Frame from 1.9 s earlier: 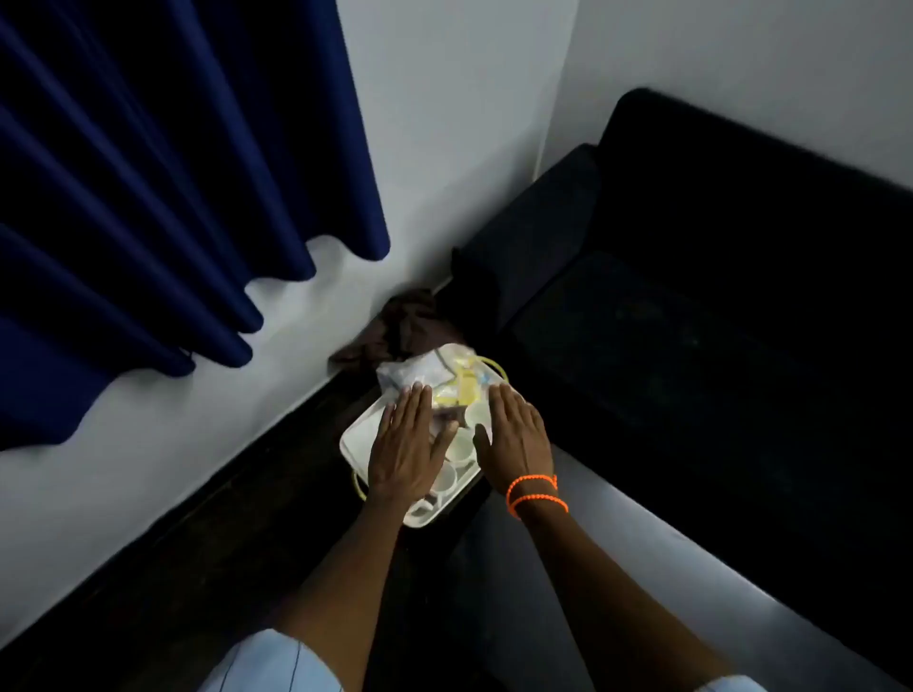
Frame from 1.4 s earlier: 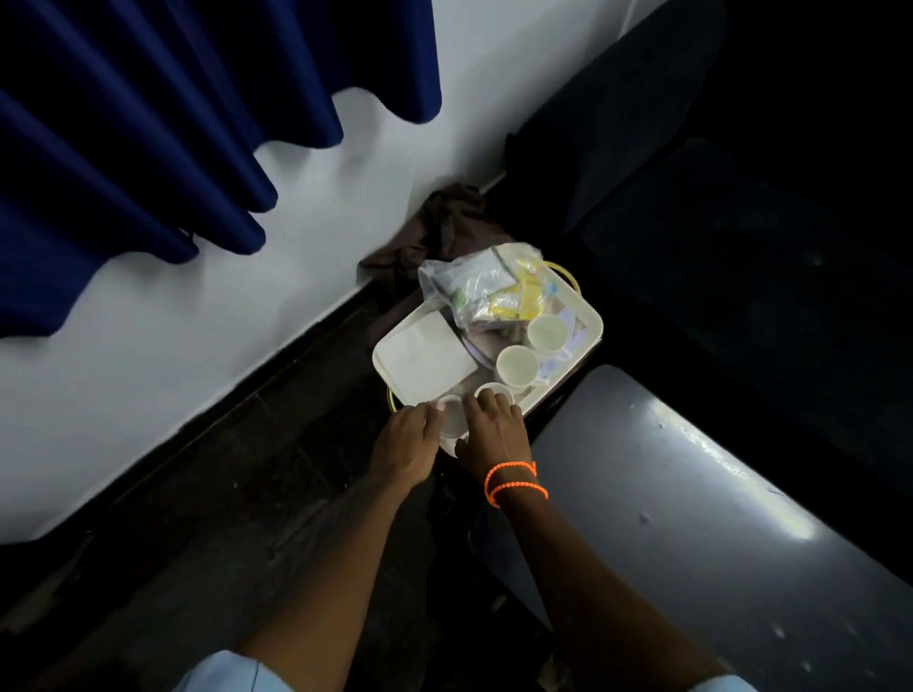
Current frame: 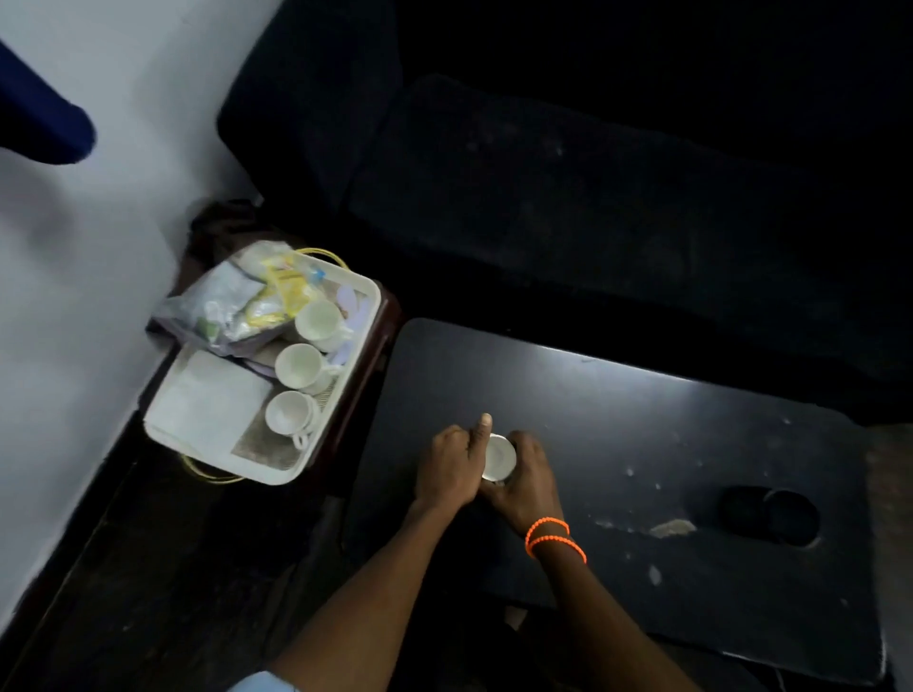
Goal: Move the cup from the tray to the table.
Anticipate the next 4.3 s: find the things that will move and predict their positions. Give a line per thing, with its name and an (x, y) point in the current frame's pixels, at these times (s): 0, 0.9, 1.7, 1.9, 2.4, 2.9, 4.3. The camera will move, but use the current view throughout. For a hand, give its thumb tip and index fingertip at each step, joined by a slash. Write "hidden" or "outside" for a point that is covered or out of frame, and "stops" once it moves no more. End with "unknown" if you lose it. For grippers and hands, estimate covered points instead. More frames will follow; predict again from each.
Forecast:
white patterned cup: (496, 458) (618, 495) (606, 492) stops
white patterned cup: (291, 415) (291, 415) (291, 415) (292, 411) (279, 430) (469, 454) (560, 490)
left hand: (485, 416)/(474, 446) (604, 464)/(605, 468) (282, 420)/(284, 427) (254, 402)/(263, 410) (236, 418)/(255, 418) (446, 443)/(454, 452) (440, 420)/(451, 428)
right hand: (473, 479)/(499, 451) (592, 516)/(617, 492) (347, 453)/(362, 412) (291, 434)/(304, 403) (268, 455)/(292, 415) (452, 473)/(473, 444) (480, 490)/(501, 481)

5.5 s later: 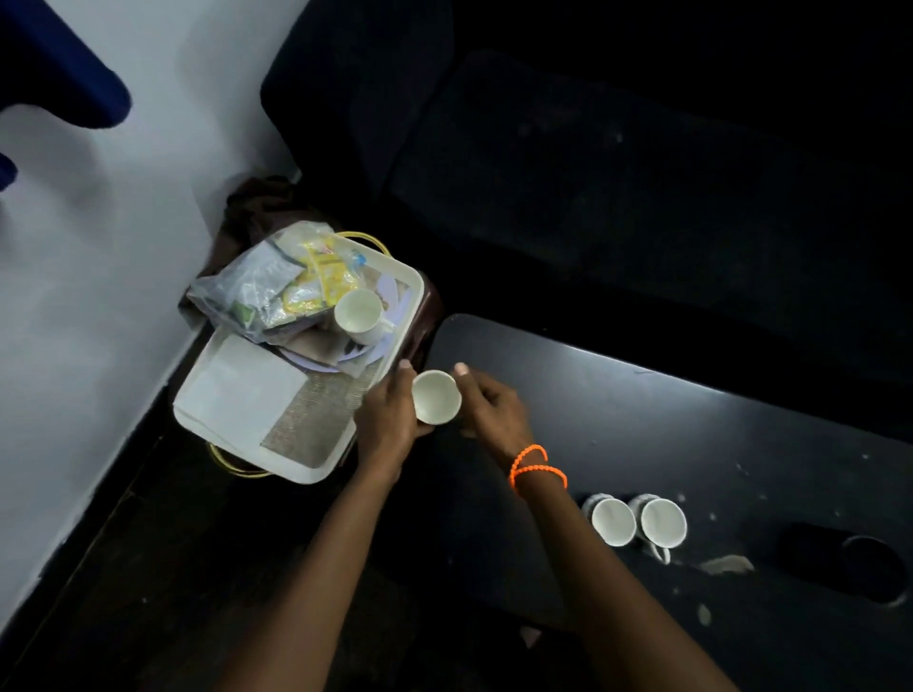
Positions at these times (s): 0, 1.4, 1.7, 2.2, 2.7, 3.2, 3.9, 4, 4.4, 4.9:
white patterned cup: (660, 522) (660, 522) (660, 522) (660, 522) (660, 522) (660, 522) (660, 522) (660, 522) (671, 525) (685, 568)
plain white cup: (435, 398) (591, 477) stops
plain white cup: (361, 314) (361, 314) (361, 314) (361, 304) (529, 329) (668, 436) (652, 459) stops
left hand: (408, 363)/(421, 376) (452, 368)/(468, 389) (335, 316)/(339, 332) (318, 280)/(345, 301) (503, 300)/(517, 330) (692, 385)/(664, 439) (677, 427)/(649, 460) (682, 463)/(668, 502) (670, 497)/(662, 516) (676, 532)/(685, 563)
right hand: (457, 365)/(444, 384) (542, 368)/(548, 405) (399, 333)/(404, 347) (382, 286)/(371, 293) (566, 298)/(541, 325) (712, 410)/(675, 421) (715, 482)/(685, 480) (704, 502)/(677, 497) (714, 515)/(677, 507) (739, 569)/(698, 558)

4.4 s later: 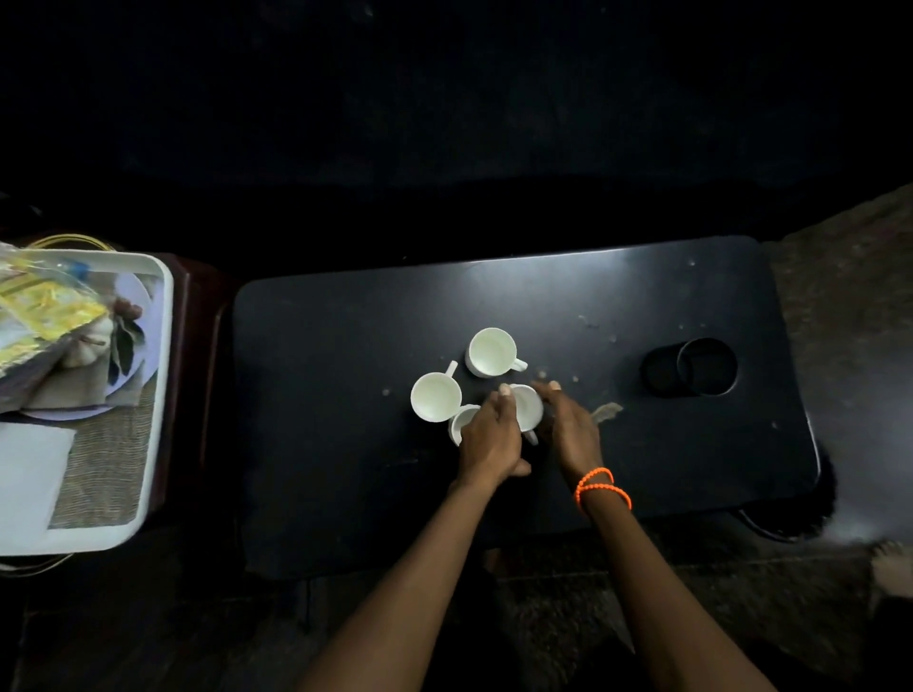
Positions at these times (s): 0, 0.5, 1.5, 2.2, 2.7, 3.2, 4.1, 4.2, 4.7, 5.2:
white patterned cup: (525, 408) (546, 444) (555, 504) stops
white patterned cup: (464, 425) (464, 425) (464, 425) (474, 433) (452, 505) (438, 524) stops
plain white cup: (435, 397) (435, 397) (435, 397) (435, 397) (435, 397) (435, 397) (433, 400) (429, 406) (425, 431) (429, 427)
left hand: (506, 384)/(515, 403) (521, 415)/(543, 438) (512, 466)/(534, 491) (443, 419)/(472, 431) (418, 498)/(448, 509) (404, 519)/(433, 534) (396, 352)/(432, 378) (388, 360)/(427, 384) (377, 391)/(420, 413) (487, 281)/(498, 316)
right hand: (550, 383)/(522, 389) (584, 423)/(552, 428) (600, 478)/(579, 482) (517, 422)/(486, 420) (498, 496)/(466, 490) (474, 512)/(448, 507) (473, 365)/(432, 388) (469, 369)/(425, 394) (457, 385)/(418, 410) (536, 352)/(497, 357)

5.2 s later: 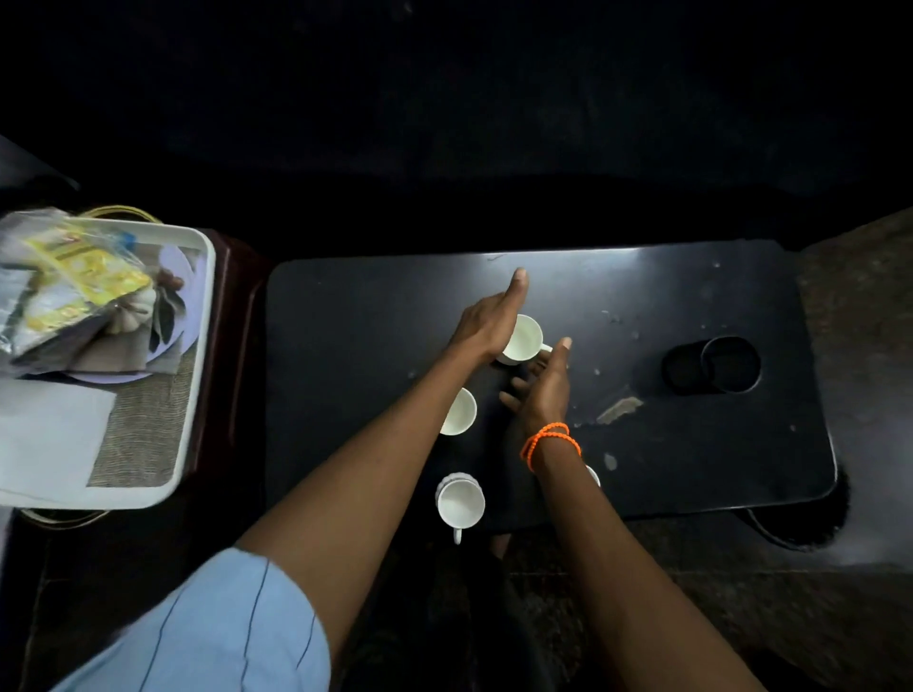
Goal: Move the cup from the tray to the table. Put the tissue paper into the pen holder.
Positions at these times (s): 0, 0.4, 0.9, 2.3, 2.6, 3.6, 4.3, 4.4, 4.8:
white patterned cup: (592, 477) (592, 477) (592, 477) (575, 491) stops
plain white cup: (522, 338) (542, 349) (557, 394) stops
white tissue paper: (51, 435) (51, 435) (51, 435) (51, 435) (51, 435) (51, 435) (36, 433) (35, 431) (74, 400)
left hand: (521, 267)/(527, 304) (539, 281)/(536, 349) (531, 352)/(558, 393) (537, 443)/(577, 474) (527, 424)/(559, 446) outside/(58, 408) outside/(62, 438) outside/(61, 437) outside/(44, 432)
right hand: (564, 339)/(524, 344) (602, 327)/(548, 334) (611, 349)/(557, 369) (618, 445)/(574, 466) (621, 425)/(589, 447) (113, 396)/(129, 375) (35, 439)/(60, 396) (43, 434)/(64, 392) (68, 395)/(46, 387)

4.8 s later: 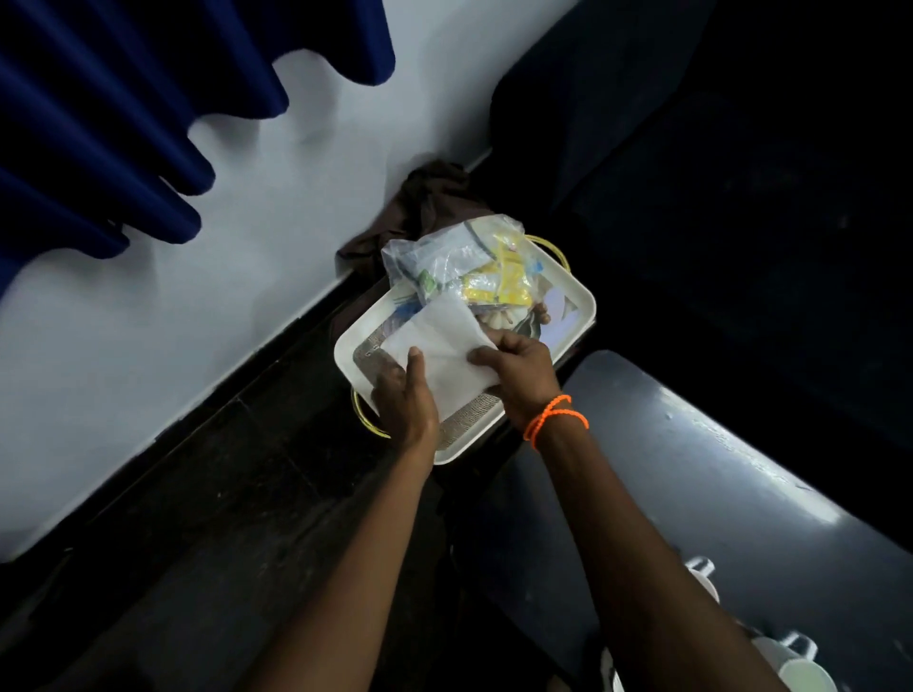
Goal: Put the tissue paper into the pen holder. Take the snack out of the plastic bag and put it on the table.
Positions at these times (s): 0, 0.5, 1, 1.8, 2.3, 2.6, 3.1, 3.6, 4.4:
white tissue paper: (441, 352) (652, 433) outside outside outside outside outside outside outside
left hand: (413, 349)/(414, 360) (654, 433)/(645, 416) outside outside outside outside outside outside (512, 306)/(541, 329)
right hand: (469, 362)/(469, 351) (671, 455)/(682, 445) outside outside outside outside outside outside (546, 308)/(559, 313)

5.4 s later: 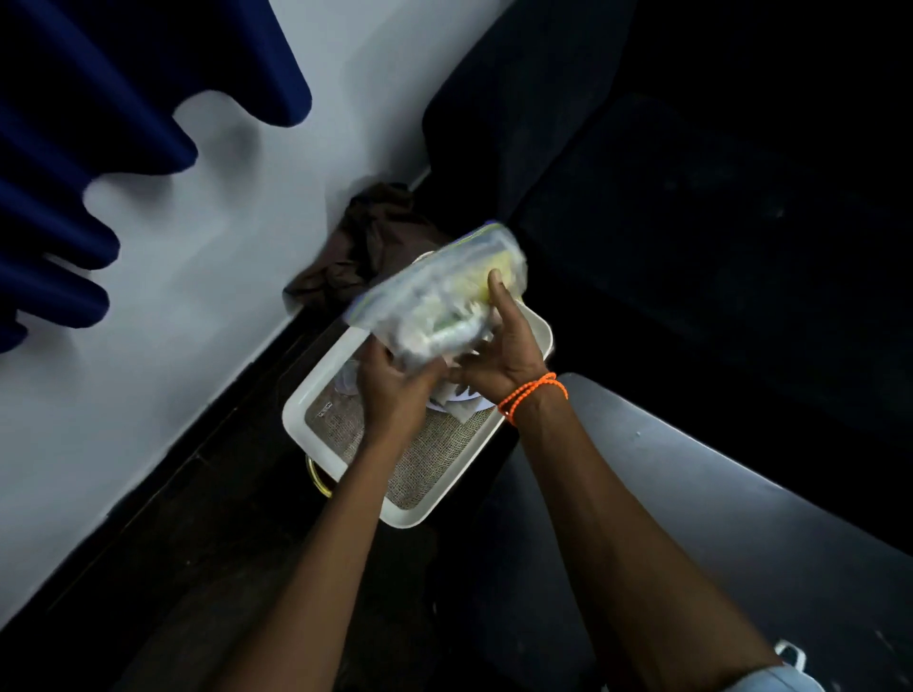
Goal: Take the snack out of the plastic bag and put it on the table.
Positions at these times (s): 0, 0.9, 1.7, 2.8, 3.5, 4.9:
clear plastic zip bag: (439, 297) (562, 482) (566, 498) (566, 461) (565, 465) (549, 481)
yellow snack packet: (481, 281) (618, 468) (604, 470) (797, 490) (678, 471) (678, 471)
left hand: (449, 360)/(416, 324) (602, 465)/(607, 476) (592, 492)/(624, 444) (569, 457)/(579, 404) (582, 471)/(598, 404) (567, 469)/(569, 416)
right hand: (475, 281)/(444, 300) (652, 469)/(631, 455) (726, 546)/(742, 516) (817, 540)/(826, 513) (722, 512)/(731, 528) (565, 463)/(566, 447)

